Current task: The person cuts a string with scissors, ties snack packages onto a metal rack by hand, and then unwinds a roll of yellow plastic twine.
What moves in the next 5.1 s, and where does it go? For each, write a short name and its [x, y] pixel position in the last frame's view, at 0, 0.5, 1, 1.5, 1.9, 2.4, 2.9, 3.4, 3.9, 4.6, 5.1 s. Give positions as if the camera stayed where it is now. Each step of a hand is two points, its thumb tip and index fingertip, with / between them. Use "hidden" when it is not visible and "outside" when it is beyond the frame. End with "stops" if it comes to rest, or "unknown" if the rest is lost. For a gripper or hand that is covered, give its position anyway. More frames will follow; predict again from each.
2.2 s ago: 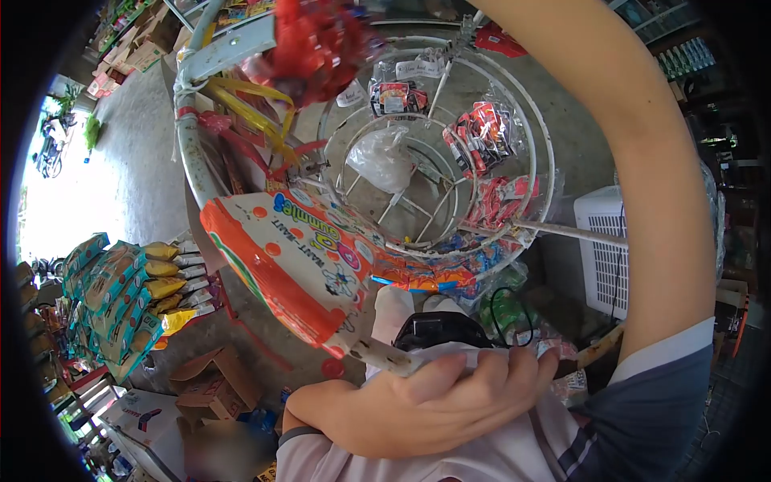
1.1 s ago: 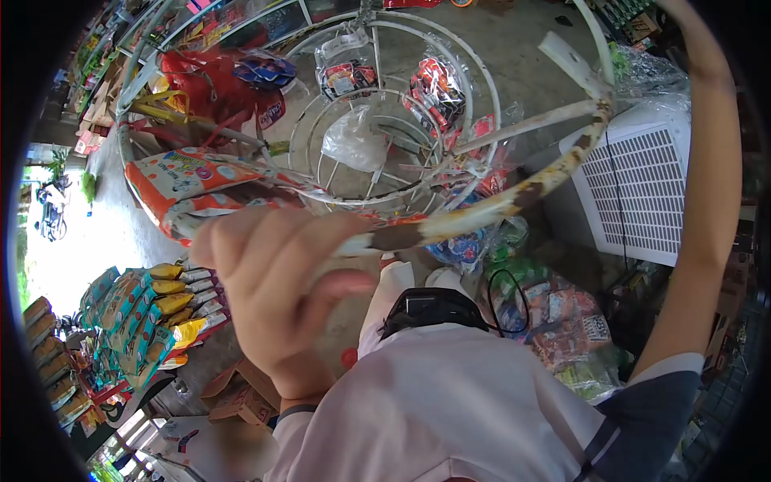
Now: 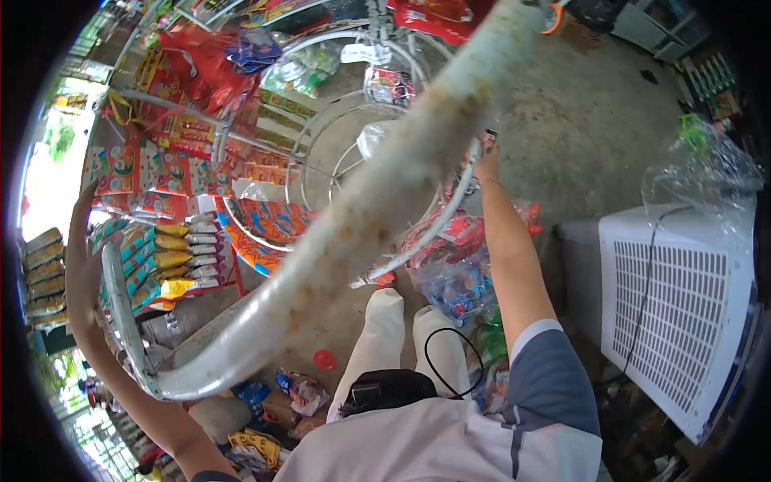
white round metal display rack: [355, 157] [347, 157] [334, 181] [313, 193] [324, 182] [332, 179] [328, 184] [329, 171] stops
red Pearl Candy header card: hidden hidden hidden hidden hidden hidden hidden [309, 304] [364, 323] [435, 268] [404, 300]
empty clear plastic bag: hidden hidden hidden [164, 303] [243, 216] stops
left hand: [117, 229]/[99, 180] [118, 239]/[107, 182] [120, 228]/[116, 201] [165, 311]/[161, 295] [274, 303]/[273, 286] [328, 259]/[324, 238] [316, 255]/[318, 246] [299, 357]/[300, 347] [347, 390]/[353, 375] [295, 297]/[298, 281] [371, 325]/[360, 292]
right hand: [460, 160]/[489, 147] [460, 134]/[467, 134] [519, 169]/[530, 157] [352, 241]/[344, 229] [353, 228]/[346, 221] [360, 270]/[349, 254] [342, 278]/[334, 267] [356, 273]/[358, 267] [392, 286]/[389, 266] [429, 219]/[439, 215] [436, 264]/[435, 260]

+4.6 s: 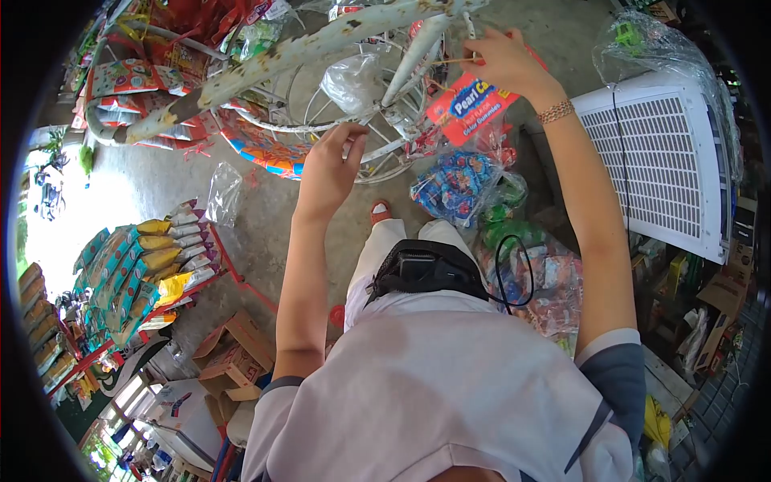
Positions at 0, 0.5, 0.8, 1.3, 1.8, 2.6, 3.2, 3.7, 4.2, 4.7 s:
red Pearl Candy header card: [479, 101] [466, 123] [452, 120] [448, 125] [437, 122] [418, 128] [387, 136] [440, 167] [442, 169] [435, 172]
blue-handled scissors: hidden hidden hidden hidden hidden hidden hidden hidden [734, 201] [638, 169]
left hand: [370, 145]/[366, 135] [453, 144]/[442, 110] [479, 143]/[487, 113] [486, 146]/[485, 125] [471, 139]/[479, 122] [400, 143]/[409, 129] [392, 147]/[390, 138] [451, 169]/[453, 150] [446, 144]/[443, 144] [458, 139]/[449, 138]
right hand: [468, 63]/[472, 62] [482, 94]/[476, 97] [476, 98]/[474, 98] [472, 103]/[472, 103] [459, 79]/[460, 86] [410, 75]/[406, 77] [394, 77]/[391, 83] [707, 166]/[705, 160] [734, 183]/[733, 187] [638, 187]/[626, 154]

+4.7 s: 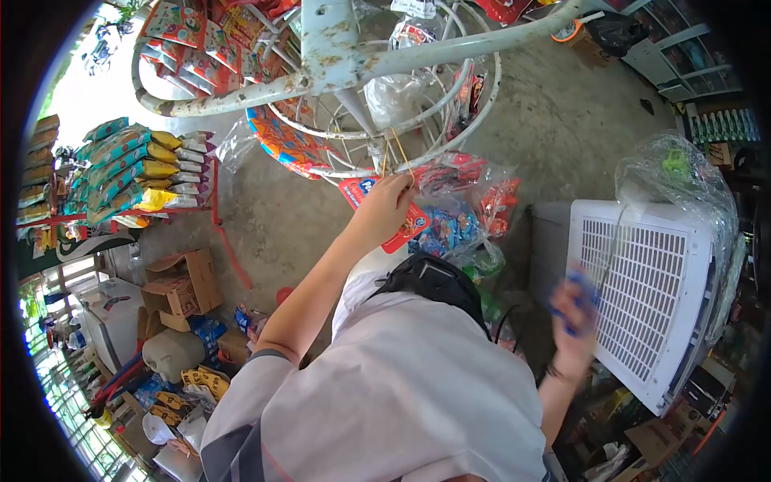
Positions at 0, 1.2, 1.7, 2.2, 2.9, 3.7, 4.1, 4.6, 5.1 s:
white round metal display rack: [379, 84] [379, 84] [379, 84] [379, 84] [297, 82] [283, 94] [213, 72] [237, 79] [231, 96]
red Pearl Candy header card: [388, 212] hidden [270, 299] [201, 255] [172, 182] stops
blue-handled scissors: [585, 293] [490, 192] [451, 243] [318, 225] [319, 239] [470, 73] outside [120, 247] [149, 196]
left hand: [412, 192]/[408, 188] [333, 202]/[339, 200] [240, 271]/[254, 273] [170, 255]/[168, 257] [142, 65]/[141, 55] [197, 169]/[190, 155] [136, 217]/[130, 196] [171, 125]/[172, 124] [194, 162]/[199, 170]
right hand: [573, 311]/[583, 273] [504, 193]/[470, 185] [439, 250]/[436, 240] [309, 244]/[312, 223] [307, 228]/[322, 219] [449, 48]/[449, 50] outside [111, 277]/[124, 246] [140, 211]/[154, 197]

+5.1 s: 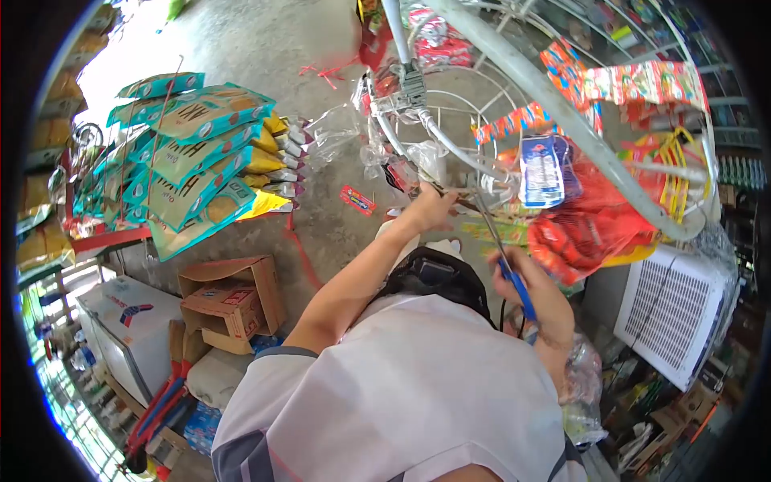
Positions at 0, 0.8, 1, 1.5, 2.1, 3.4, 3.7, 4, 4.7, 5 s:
blue-handled scissors: [506, 263] [514, 235] [509, 220] [495, 202] [501, 211] [522, 259] [529, 253] [550, 252] [540, 263] [541, 270]
white paper label: [627, 107] [627, 107] [627, 107] [452, 166] [452, 167] [467, 176] [467, 167] [483, 152] [475, 186] [484, 177]
left hand: [445, 189]/[440, 199] [461, 163]/[453, 156] [462, 163]/[457, 157] [455, 173]/[453, 173] [448, 167]/[444, 164] [482, 170]/[468, 162] [470, 161]/[470, 162] [491, 140]/[503, 146] [491, 166]/[472, 148] [496, 175]/[504, 154]
right hand: [491, 285]/[494, 259] [502, 239]/[505, 228] [496, 220]/[501, 217] [481, 207]/[486, 207] [486, 213]/[497, 209] [513, 265]/[512, 262] [522, 256]/[516, 253] [556, 258]/[533, 253] [540, 267]/[525, 265] [540, 273]/[525, 271]

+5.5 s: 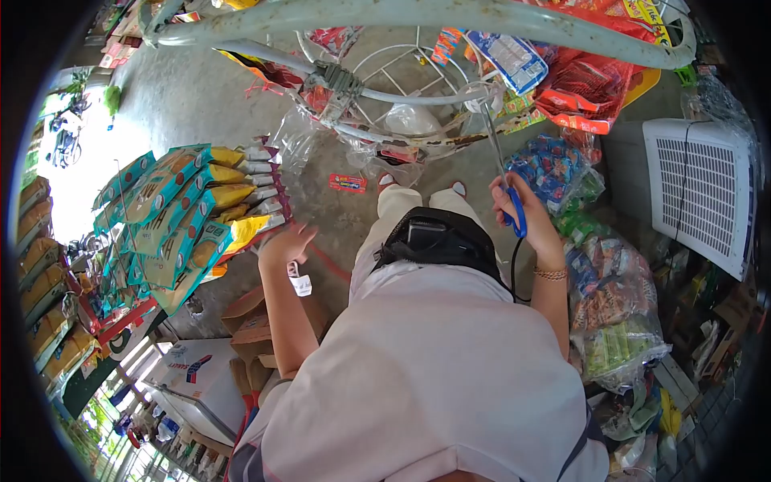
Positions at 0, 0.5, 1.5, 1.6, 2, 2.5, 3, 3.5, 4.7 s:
blue-handled scissors: [506, 187] [526, 208] [524, 162] [517, 151] [505, 134] [553, 166] [551, 196] [530, 217] [518, 153]
white paper label: [300, 284] hidden hidden hidden [349, 233] stops
white label with clear plastic scrap: [483, 96] [494, 100] [483, 117] [484, 119] [488, 117] [486, 116] [470, 112] [473, 94] [469, 96]
left hand: [313, 231]/[312, 230] [506, 113]/[481, 87] [471, 129]/[466, 131] [471, 132]/[464, 138] [468, 136]/[464, 138] [464, 131]/[460, 133] [447, 101]/[451, 104] [482, 105]/[479, 84] [479, 73]/[472, 73]
right hand: [496, 186]/[492, 188] [514, 210]/[513, 211] [506, 173]/[531, 166] [501, 165]/[529, 154] [493, 155]/[517, 138] [537, 185]/[559, 152] [535, 208]/[538, 194] [514, 226]/[521, 211] [521, 140]/[501, 171]

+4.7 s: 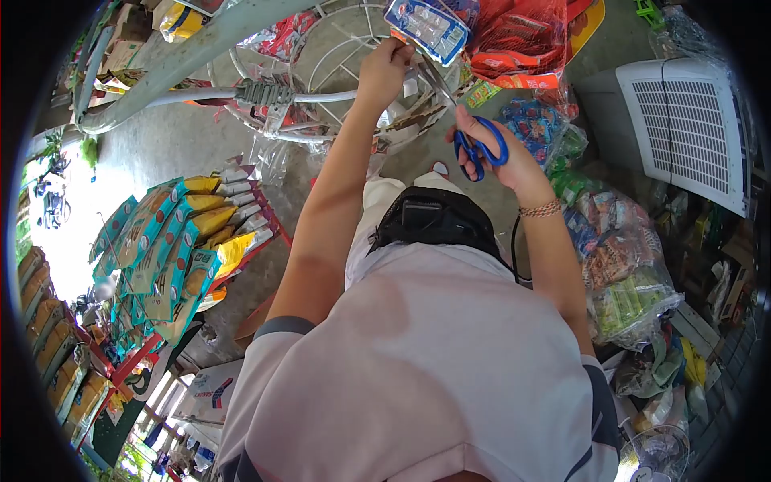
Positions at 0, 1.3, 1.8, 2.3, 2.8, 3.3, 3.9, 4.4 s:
blue-handled scissors: [461, 120] [480, 148] [485, 157] [481, 155] [493, 158] [486, 156] [483, 159] [484, 172]
white label with clear plastic scrap: [413, 75] [411, 70] [396, 54] [421, 72] [397, 70] hidden hidden hidden
left hand: [411, 48]/[407, 50] [422, 74]/[407, 62] [393, 50]/[383, 44] [429, 76]/[415, 60] [394, 70]/[386, 68] [378, 116]/[375, 113] [356, 123]/[351, 112] [374, 116]/[369, 112]
right hand: [459, 106]/[450, 143] [479, 144]/[465, 162] [480, 154]/[469, 169] [474, 152]/[464, 165] [485, 153]/[474, 166] [477, 150]/[468, 163] [470, 158]/[465, 165] [469, 174]/[467, 177]

